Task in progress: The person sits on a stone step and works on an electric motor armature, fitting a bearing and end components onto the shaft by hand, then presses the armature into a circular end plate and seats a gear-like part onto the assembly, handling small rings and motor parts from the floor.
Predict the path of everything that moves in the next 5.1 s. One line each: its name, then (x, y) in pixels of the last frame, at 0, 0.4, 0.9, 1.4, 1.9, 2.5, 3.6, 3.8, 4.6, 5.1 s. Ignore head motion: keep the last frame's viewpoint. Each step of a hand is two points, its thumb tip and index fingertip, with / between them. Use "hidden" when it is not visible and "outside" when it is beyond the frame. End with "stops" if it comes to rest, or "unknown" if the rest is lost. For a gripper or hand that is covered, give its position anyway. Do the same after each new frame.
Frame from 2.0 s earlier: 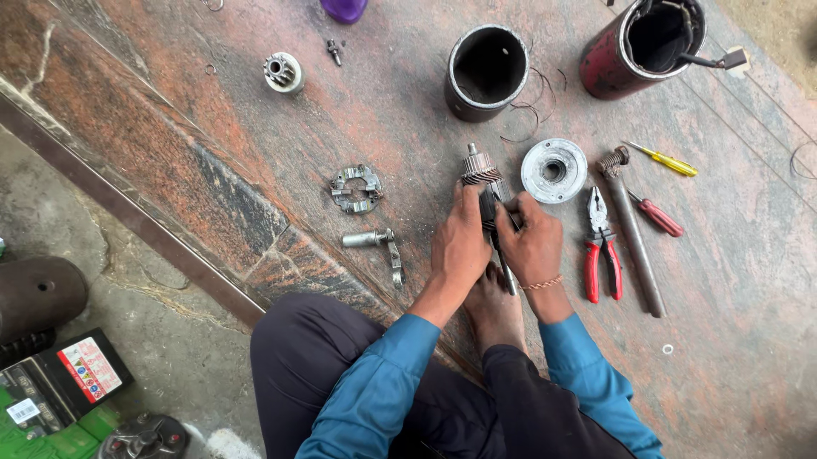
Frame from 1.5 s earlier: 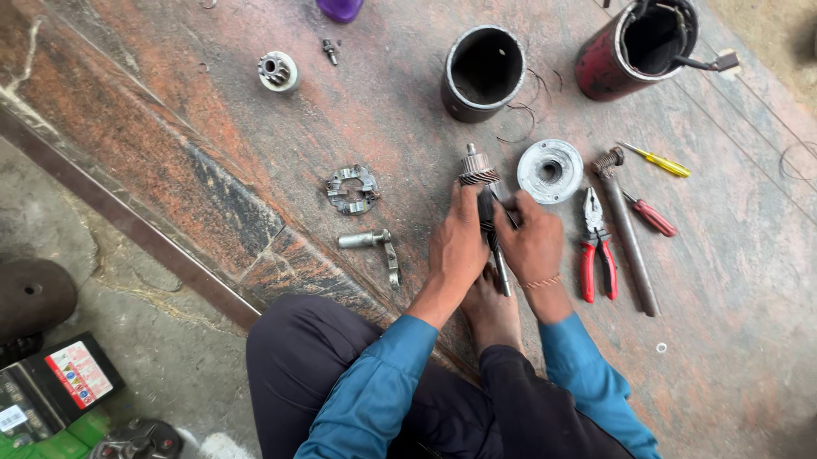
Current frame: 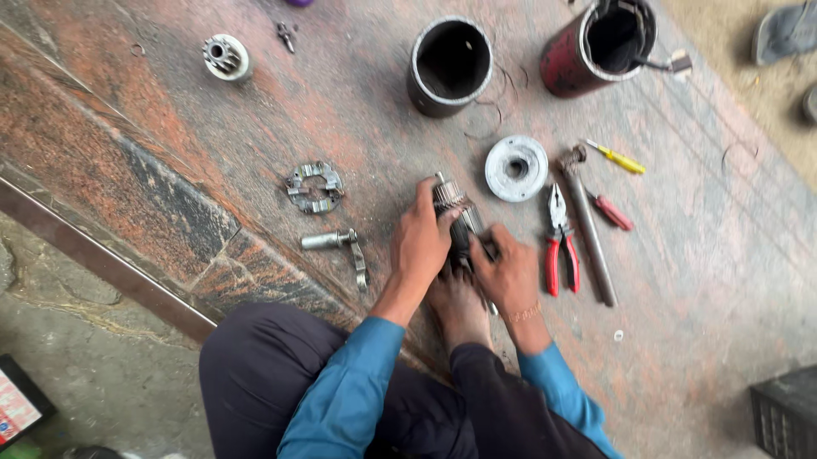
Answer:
short hacksaw blade piece: (475, 229) (487, 238) (481, 220) (486, 227) (478, 221) (502, 249) (489, 230) (487, 226) hidden hidden
left hand: (457, 210)/(433, 180) (464, 207)/(438, 185) (466, 206)/(442, 185) (465, 207)/(441, 186) (464, 207)/(441, 187) (470, 211)/(446, 188) (478, 209)/(447, 188) (478, 204)/(447, 182) (459, 196)/(446, 183) (455, 286)/(459, 236)
right hand: (471, 239)/(486, 242) (480, 239)/(497, 242) (479, 233)/(497, 241) (479, 230)/(495, 244) (478, 232)/(489, 235) (500, 257)/(510, 267) (486, 244)/(502, 253) (486, 244)/(503, 252) (491, 240)/(504, 242) (499, 280)/(495, 283)

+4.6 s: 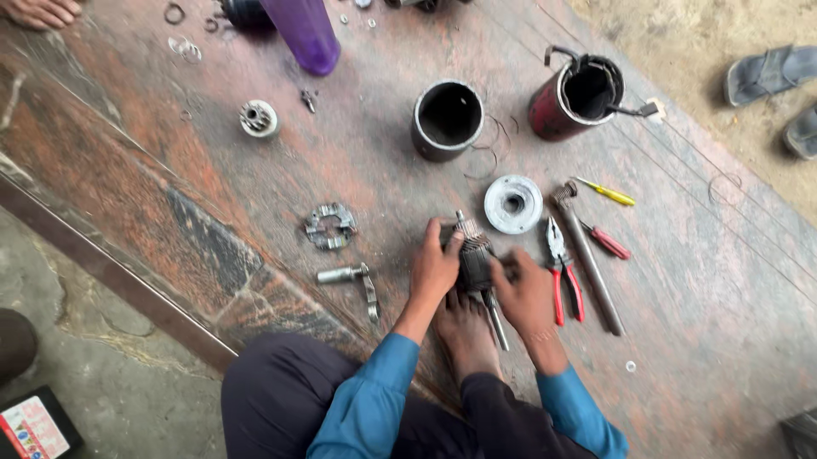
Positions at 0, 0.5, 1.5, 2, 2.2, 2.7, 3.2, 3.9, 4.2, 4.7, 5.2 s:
motor armature with shaft: (476, 264) (469, 260) (480, 279) (468, 303) (479, 317) (485, 289) (481, 325) (501, 294) (491, 325) (430, 299) (356, 300)
short hacksaw blade piece: hidden hidden (523, 306) (530, 308) (532, 308) (539, 310) hidden hidden hidden (508, 267) hidden
left hand: (462, 232)/(449, 220) (462, 317)/(463, 269) (427, 249)/(436, 241) (447, 255)/(460, 252) (454, 266)/(468, 262) (444, 252)/(457, 244) (442, 275)/(451, 278) (432, 248)/(454, 252) (398, 253)/(461, 257) (341, 245)/(416, 265) (266, 261)/(334, 261)
right hand: (495, 272)/(508, 274) (506, 313)/(503, 316) (514, 311)/(516, 312) (489, 341)/(476, 333) (489, 349)/(475, 345) (534, 312)/(543, 309) (516, 337)/(504, 335) (576, 309)/(579, 306) (539, 313)/(532, 323) (505, 278)/(489, 287) (452, 162)/(450, 146)

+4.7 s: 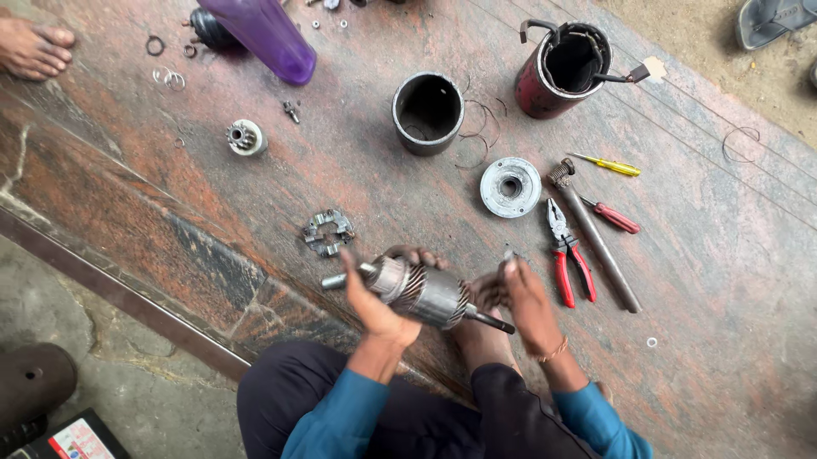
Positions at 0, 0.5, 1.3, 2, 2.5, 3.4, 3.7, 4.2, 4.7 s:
motor armature with shaft: (429, 296) (358, 302) (395, 302) (447, 295) (452, 273) (448, 274) (461, 278) (456, 272) (464, 280)
round silver end plate: (511, 187) (511, 187) (511, 187) (511, 187) (511, 187) (511, 187) (506, 188) (526, 236) (472, 281)
black cylindrical motor housing: (428, 113) (427, 113) (428, 198) stops
short hacksaw blade piece: (508, 254) hidden hidden (539, 264) stops
left hand: (336, 250)/(410, 264) (267, 274)/(332, 267) (323, 254)/(369, 258) (408, 254)/(456, 268) (423, 244)/(468, 264) (460, 295)/(441, 239) (466, 304)/(451, 245) (468, 295)/(447, 239) (465, 285)/(446, 242)
right hand: (510, 264)/(495, 275) (441, 153)/(438, 137) (504, 271)/(511, 247) (464, 363)/(469, 339) (451, 317)/(461, 292) (506, 235)/(490, 217) (491, 222)/(526, 154) (528, 268)/(524, 189) (457, 343)/(469, 231)

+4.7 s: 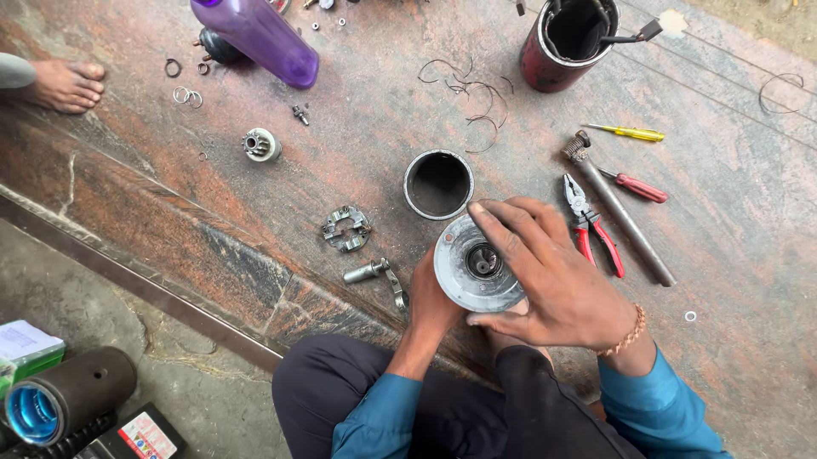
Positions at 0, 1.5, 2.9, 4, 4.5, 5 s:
motor armature with shaft: (484, 264) (488, 277) (487, 250) (481, 248) (489, 253) (488, 253)
round silver end plate: (481, 263) (477, 265) (477, 250) (469, 249) (478, 252) (476, 252)
left hand: (485, 269)/(463, 227) (495, 301)/(458, 227) (448, 264)/(450, 223) (489, 267)/(465, 223) (492, 267)/(471, 223) (497, 270)/(473, 221)
right hand: (476, 327)/(478, 214) (482, 302)/(472, 273) (474, 296)/(480, 201) (461, 303)/(480, 200) (467, 301)/(488, 206) (469, 317)/(493, 201)

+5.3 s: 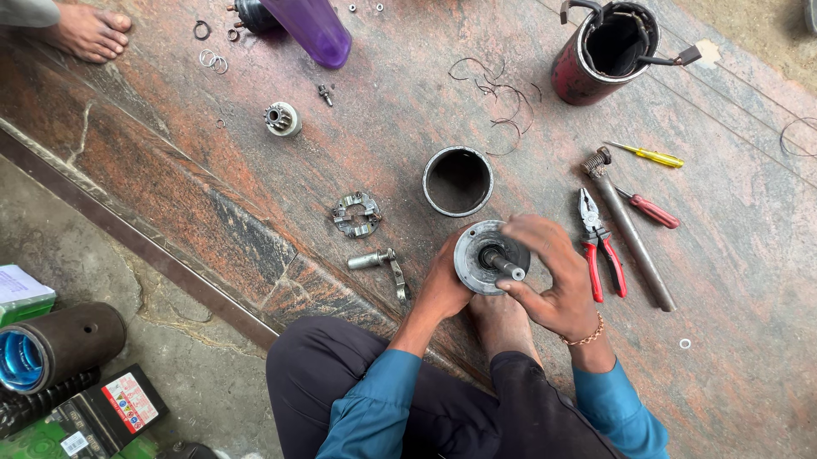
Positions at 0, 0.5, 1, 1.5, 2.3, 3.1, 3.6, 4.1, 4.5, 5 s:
motor armature with shaft: (499, 261) (490, 267) (490, 256) (485, 253) (482, 252) (491, 265) (498, 255) stops
left hand: (497, 273)/(482, 225) (493, 275)/(475, 226) (487, 268)/(473, 226) (482, 267)/(471, 227) (480, 264)/(484, 218) (484, 274)/(487, 224) (486, 267)/(490, 220) (485, 271)/(491, 225) (482, 269)/(489, 221) (488, 266)/(494, 220)
right hand: (488, 288)/(503, 231) (475, 314)/(485, 225) (470, 295)/(507, 207) (461, 293)/(502, 206) (463, 295)/(490, 211) (483, 306)/(482, 242) (573, 414)/(503, 392) (517, 435)/(488, 391) (531, 433)/(496, 374) (561, 444)/(514, 379)

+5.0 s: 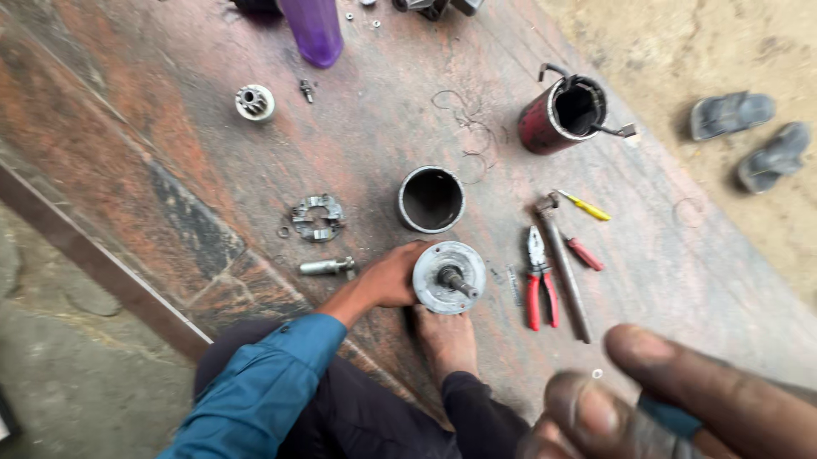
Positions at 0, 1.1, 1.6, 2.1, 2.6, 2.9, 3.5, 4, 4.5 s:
round silver end plate: (448, 277) (454, 281) (445, 279) (437, 271) (435, 265) (434, 266) (438, 276) (443, 281) (448, 285)
left hand: (439, 290)/(450, 246) (444, 295)/(454, 248) (439, 293)/(452, 252) (437, 282)/(449, 244) (431, 269)/(442, 238) (430, 272)/(439, 236) (434, 291)/(447, 252) (436, 298)/(448, 249) (435, 300)/(451, 249)
right hand: (543, 450)/(509, 383) (558, 305)/(507, 258) (425, 322)/(476, 239) (460, 271)/(465, 236) (450, 267)/(460, 234) (448, 266)/(459, 235) (423, 310)/(470, 244) (419, 318)/(470, 243) (456, 308)/(460, 284)

